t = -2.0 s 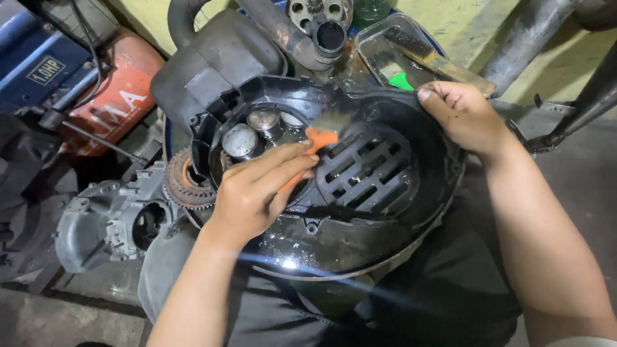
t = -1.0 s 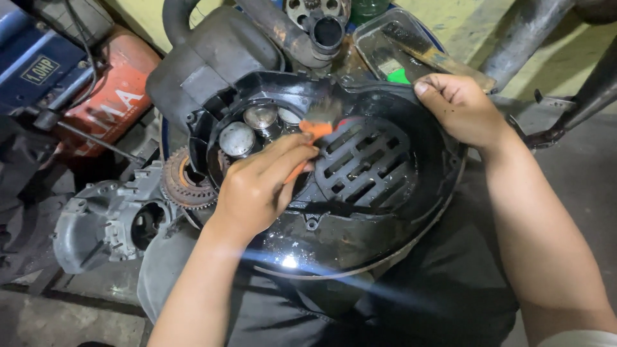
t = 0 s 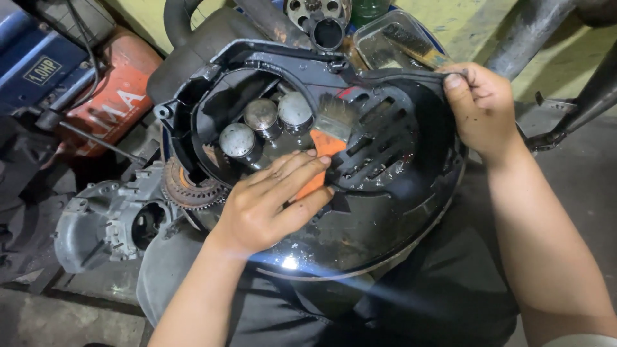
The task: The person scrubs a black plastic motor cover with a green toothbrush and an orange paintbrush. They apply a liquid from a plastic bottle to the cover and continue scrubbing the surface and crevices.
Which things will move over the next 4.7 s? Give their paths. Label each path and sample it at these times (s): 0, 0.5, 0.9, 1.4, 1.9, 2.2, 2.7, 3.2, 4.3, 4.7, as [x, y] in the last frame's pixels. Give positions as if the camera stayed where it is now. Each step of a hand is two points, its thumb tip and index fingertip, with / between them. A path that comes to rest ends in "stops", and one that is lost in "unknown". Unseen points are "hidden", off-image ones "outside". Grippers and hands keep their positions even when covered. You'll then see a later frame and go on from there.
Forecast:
orange paintbrush: [325, 148] [322, 155] [320, 153] [329, 155] [372, 181] [377, 186] [380, 188] [371, 182] [337, 165] [338, 164]
left hand: [326, 190]/[321, 186] [317, 192]/[316, 183] [318, 189]/[317, 178] [324, 196]/[327, 184] [359, 199]/[368, 187] [350, 201]/[369, 191] [353, 201]/[368, 194] [339, 195]/[362, 183] [327, 164]/[324, 153] [330, 166]/[328, 156]
right hand: [449, 81]/[437, 80] [435, 84]/[423, 83] [430, 85]/[419, 82] [416, 93]/[428, 88] [414, 103]/[423, 78] [412, 101]/[422, 77] [412, 102]/[421, 78] [413, 102]/[422, 78] [405, 177]/[441, 90] [390, 181]/[438, 93]

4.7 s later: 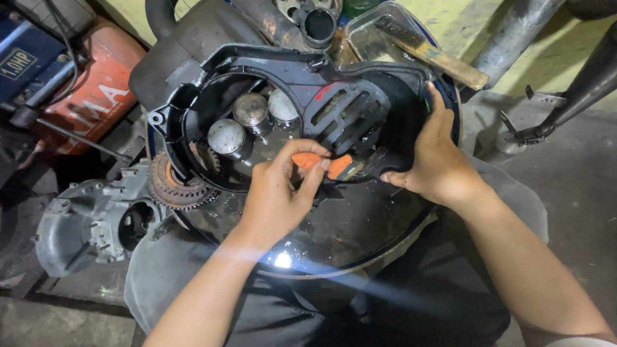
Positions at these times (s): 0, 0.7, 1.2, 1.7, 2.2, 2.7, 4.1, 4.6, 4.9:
black plastic motor cover: [303, 120] [298, 150] [295, 152] [294, 154] [293, 155] stops
orange paintbrush: [333, 165] [348, 173] [360, 165] [349, 175] [355, 174] [346, 172] [339, 130] [340, 128] [359, 163]
left hand: [325, 167]/[322, 156] [341, 173]/[347, 163] [345, 174]/[344, 166] [345, 170]/[345, 162] [347, 167]/[342, 159] [335, 176]/[333, 166] [322, 154]/[325, 137] [323, 151]/[327, 138] [336, 171]/[344, 160]
right hand: [385, 179]/[435, 89] [393, 141]/[404, 108] [404, 122]/[406, 123] [401, 126]/[408, 128] [400, 124]/[404, 127] [405, 129]/[404, 130] [405, 136]/[393, 125] stops

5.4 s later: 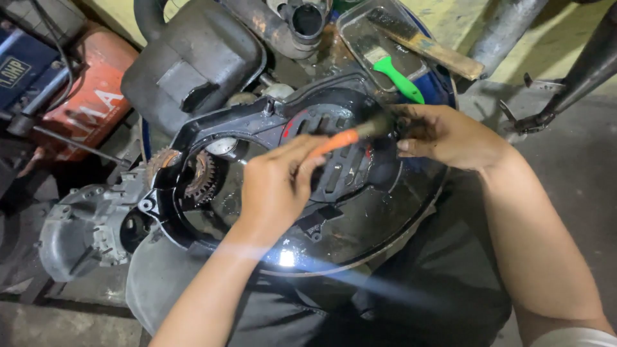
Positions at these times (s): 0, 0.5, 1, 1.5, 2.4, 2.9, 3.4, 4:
orange paintbrush: [343, 139] [345, 132] [343, 139] [333, 134] [328, 133] [342, 131] [349, 125] [365, 155]
left hand: [328, 159]/[332, 144] [324, 155]/[330, 141] [323, 157]/[328, 142] [314, 162]/[319, 142] [313, 158]/[319, 139] [326, 163]/[335, 141] [346, 151]/[350, 147] [368, 175]/[357, 182]
right hand: [402, 144]/[386, 117] [398, 145]/[386, 115] [396, 143]/[393, 122] [389, 122]/[387, 112] [390, 113]/[386, 108] [392, 115]/[389, 108] [388, 116]/[391, 117] [389, 125]/[388, 115]

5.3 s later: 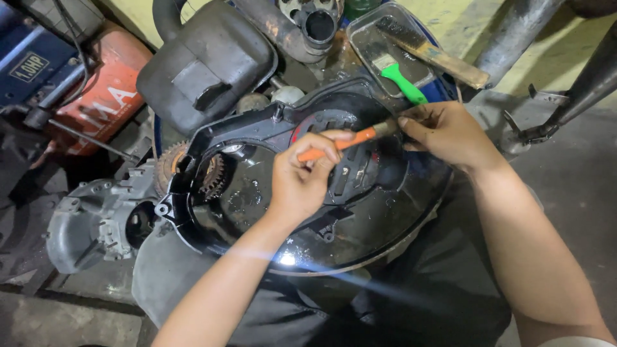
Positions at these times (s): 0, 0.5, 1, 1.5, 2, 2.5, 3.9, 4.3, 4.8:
black plastic motor cover: [292, 162] [294, 165] [299, 164] [298, 161] [297, 155] [296, 149] [292, 152] stops
orange paintbrush: [355, 140] [344, 157] [354, 152] [347, 139] [358, 156] [352, 147] [325, 170] [336, 173] [332, 162]
left hand: [344, 148]/[341, 160] [353, 162]/[361, 146] [329, 163]/[343, 149] [321, 152]/[333, 137] [326, 165]/[341, 158] [341, 157]/[339, 142] [322, 165]/[325, 152] [330, 169]/[329, 158] [326, 167]/[328, 156]
right hand: [406, 124]/[405, 124] [406, 125]/[401, 126] [387, 116]/[389, 108] [392, 108]/[390, 96] [398, 103]/[397, 90] [409, 99]/[409, 87] [402, 103]/[402, 91] [398, 102]/[399, 90] [403, 132]/[406, 120]

